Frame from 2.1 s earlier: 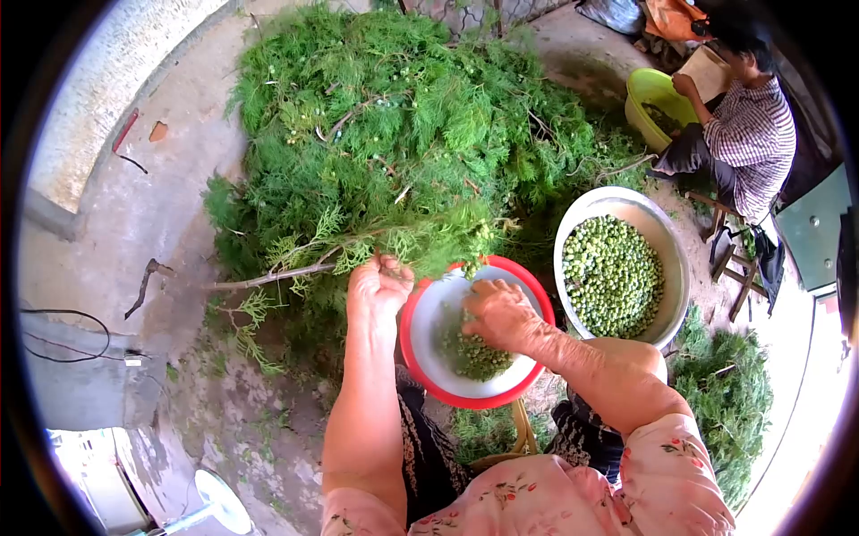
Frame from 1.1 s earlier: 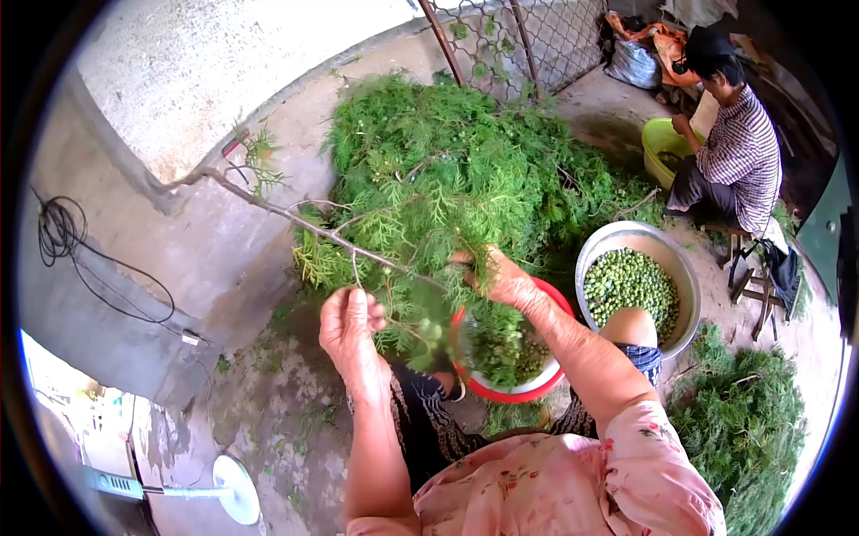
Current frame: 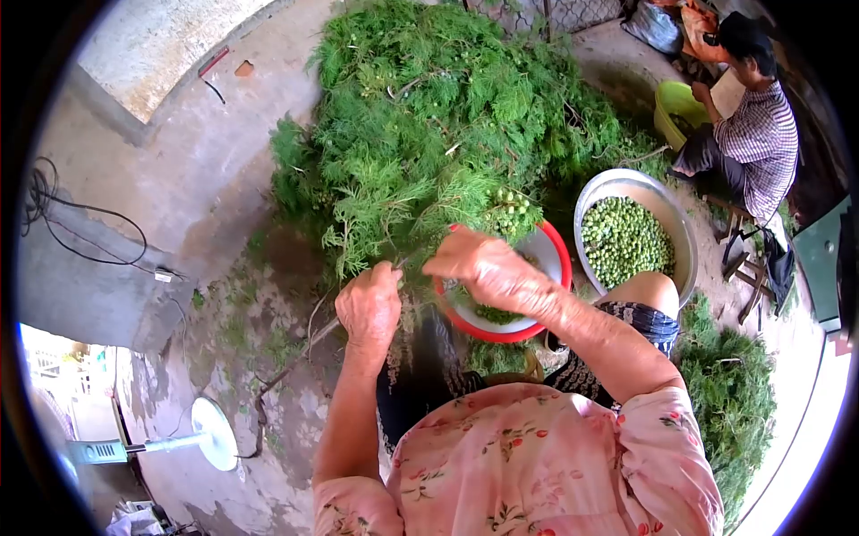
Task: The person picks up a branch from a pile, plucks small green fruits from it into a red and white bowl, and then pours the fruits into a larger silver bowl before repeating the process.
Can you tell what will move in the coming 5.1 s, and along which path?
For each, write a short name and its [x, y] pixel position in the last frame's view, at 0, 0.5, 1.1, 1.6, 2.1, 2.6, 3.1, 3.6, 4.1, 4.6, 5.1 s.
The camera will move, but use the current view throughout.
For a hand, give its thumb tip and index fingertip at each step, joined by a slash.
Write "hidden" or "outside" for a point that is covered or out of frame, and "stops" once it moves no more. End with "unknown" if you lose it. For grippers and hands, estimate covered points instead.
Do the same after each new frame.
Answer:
leafy branch with green fruits: [403, 239] [410, 249] [407, 225] [388, 222] [408, 221] [423, 220] [427, 225] [410, 215] [430, 214] [437, 216] [424, 209]
left hand: [396, 271]/[388, 272] [407, 268]/[392, 271] [403, 243]/[387, 250] [378, 241]/[364, 254] [395, 243]/[381, 239] [411, 238]/[397, 236] [413, 244]/[399, 239] [403, 237]/[388, 238] [423, 231]/[411, 233] [432, 232]/[418, 232] [413, 230]/[402, 231]
right hand: [466, 271]/[437, 267] [460, 319]/[453, 311] [449, 299]/[458, 301] [515, 260]/[508, 268] [510, 264]/[506, 255] [518, 265]/[522, 248] [476, 267]/[476, 265] [472, 321]/[477, 334] [504, 332]/[515, 350] [519, 348]/[525, 369] [494, 306]/[489, 321]

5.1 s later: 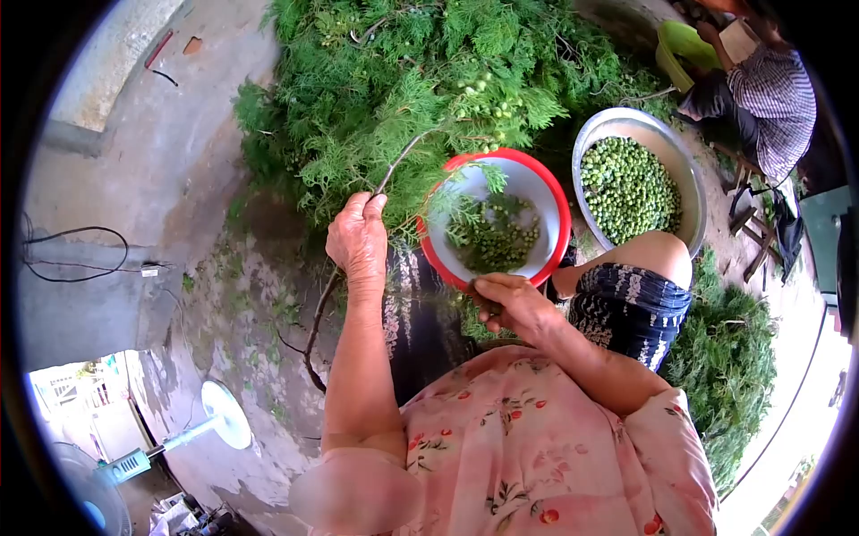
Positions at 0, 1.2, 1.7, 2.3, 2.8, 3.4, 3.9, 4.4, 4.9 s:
leafy branch with green fruits: [392, 169] [396, 175] [405, 187] [365, 201] [337, 215] [358, 207] [358, 202] [365, 199] [368, 198]
left hand: [380, 196]/[369, 197] [373, 209]/[361, 209] [380, 219]/[366, 218] [336, 254]/[325, 250] [357, 262]/[347, 240] [385, 231]/[377, 232] [380, 214]/[361, 223] [386, 211]/[370, 220] [387, 212]/[376, 214]
right hand: [481, 280]/[477, 296] [524, 235]/[520, 224] [517, 192]/[518, 178] [435, 212]/[430, 189] [403, 256]/[399, 239] [440, 260]/[417, 242] [433, 226]/[434, 222] [423, 237]/[431, 221] [458, 226]/[446, 224]

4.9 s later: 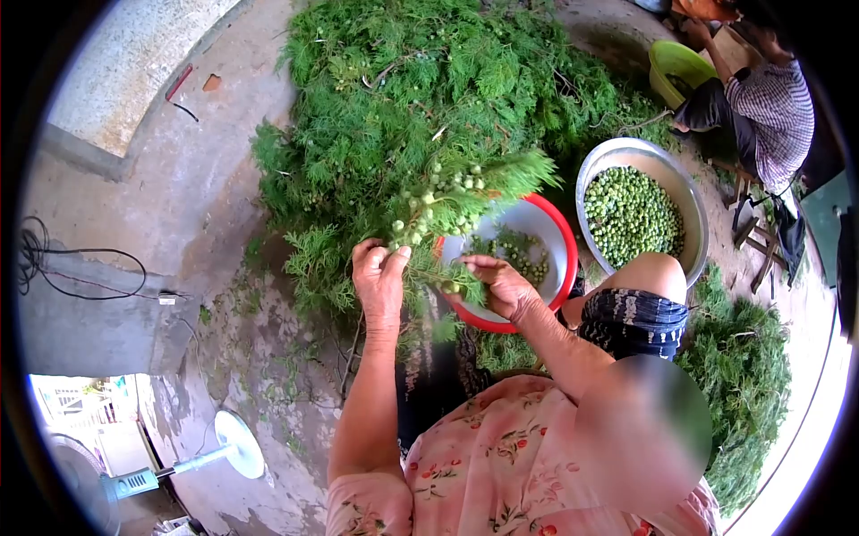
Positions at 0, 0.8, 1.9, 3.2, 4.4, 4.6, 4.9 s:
left hand: [404, 251]/[394, 253] [409, 241]/[396, 252] [417, 245]/[403, 252] [415, 248]/[398, 255] [420, 246]/[409, 251] stops
right hand: [469, 263]/[459, 262] [420, 296]/[420, 286] [444, 270]/[440, 277] [512, 257]/[512, 248] [471, 288]/[479, 289] [485, 294]/[492, 297] [522, 282]/[522, 275]

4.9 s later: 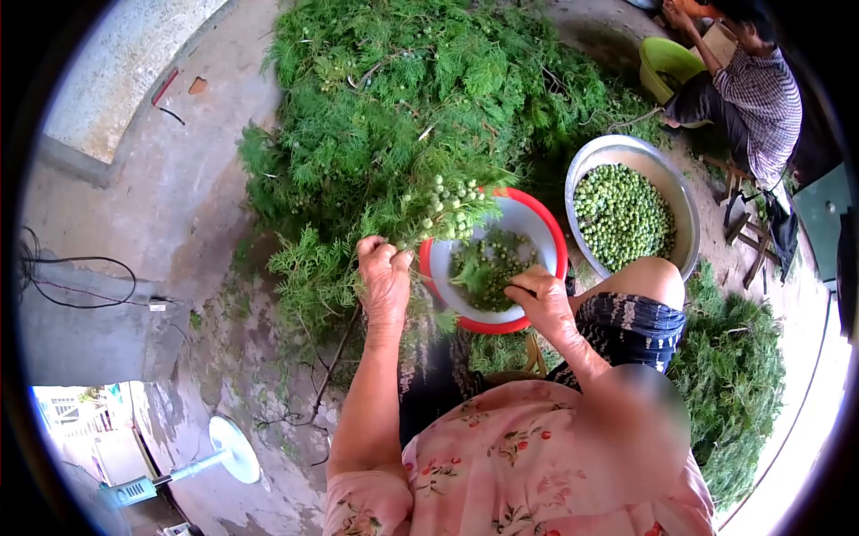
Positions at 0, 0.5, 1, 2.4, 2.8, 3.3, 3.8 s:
leafy branch with green fruits: [384, 239] [383, 246] [379, 248] [385, 254] [382, 263] [373, 280] [366, 288]
left hand: [409, 253]/[399, 257] [412, 262]/[407, 257] [413, 264]/[411, 256] [411, 281]/[415, 272] [410, 290]/[413, 285] [380, 307]/[386, 302] [396, 315]/[392, 301]
right hand: [512, 286]/[512, 279] [463, 277]/[459, 260] [425, 259]/[419, 253] [446, 253]/[431, 237] [466, 264]/[457, 258] [501, 239]/[498, 224] [422, 265]/[413, 248]

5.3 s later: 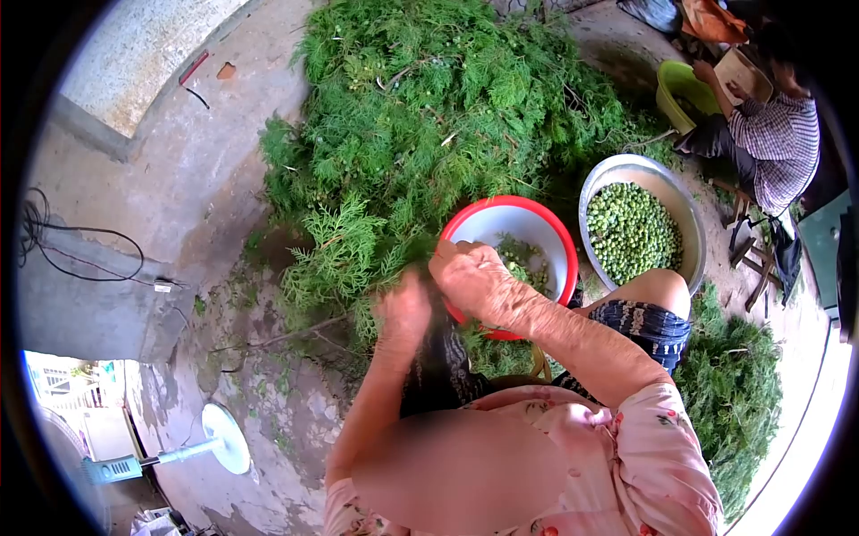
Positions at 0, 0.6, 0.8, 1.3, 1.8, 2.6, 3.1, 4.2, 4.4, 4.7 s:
left hand: [418, 283]/[412, 275] [424, 275]/[416, 264] [425, 270]/[414, 263] [439, 274]/[424, 269] [436, 271]/[424, 275] [433, 269]/[417, 265] [395, 265]/[387, 246] [406, 269]/[405, 255] [407, 271]/[404, 256] [413, 272]/[401, 254]
right hand: [454, 292]/[460, 284] [436, 288]/[440, 297] [435, 296]/[433, 302] [447, 307]/[436, 305] [443, 299]/[435, 304] [454, 338]/[458, 353] [515, 321]/[511, 332] [444, 291]/[457, 269] [440, 285]/[448, 262] [459, 275]/[448, 275]

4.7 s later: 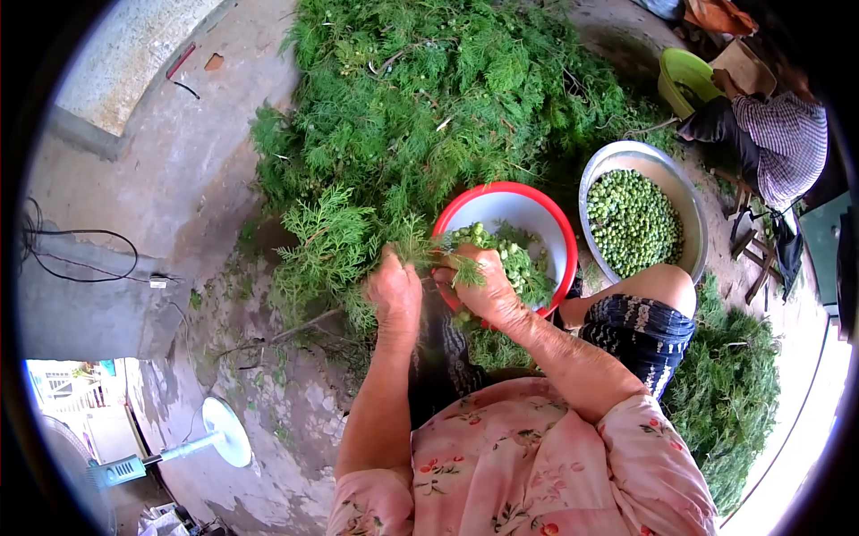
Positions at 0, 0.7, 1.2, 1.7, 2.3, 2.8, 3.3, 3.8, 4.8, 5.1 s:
leafy branch with green fruits: [383, 259] [385, 266] [387, 269] [393, 272] [404, 267] [400, 266] [392, 250] stops
left hand: [407, 265]/[394, 246] [400, 277]/[383, 254] [439, 285]/[421, 270] [434, 279]/[426, 258] [463, 257]/[438, 262] [454, 255]/[433, 249] [413, 256]/[398, 244] [403, 222]/[401, 245] [420, 229]/[408, 239] [438, 245]/[422, 245]
right hand: [455, 269]/[443, 269] [509, 232]/[505, 209] [469, 269]/[464, 262] [463, 300]/[468, 289] [459, 295]/[453, 302] [462, 313]/[456, 320] [509, 301]/[510, 317] [547, 258]/[527, 261] [459, 271]/[460, 263] [444, 268]/[447, 287]

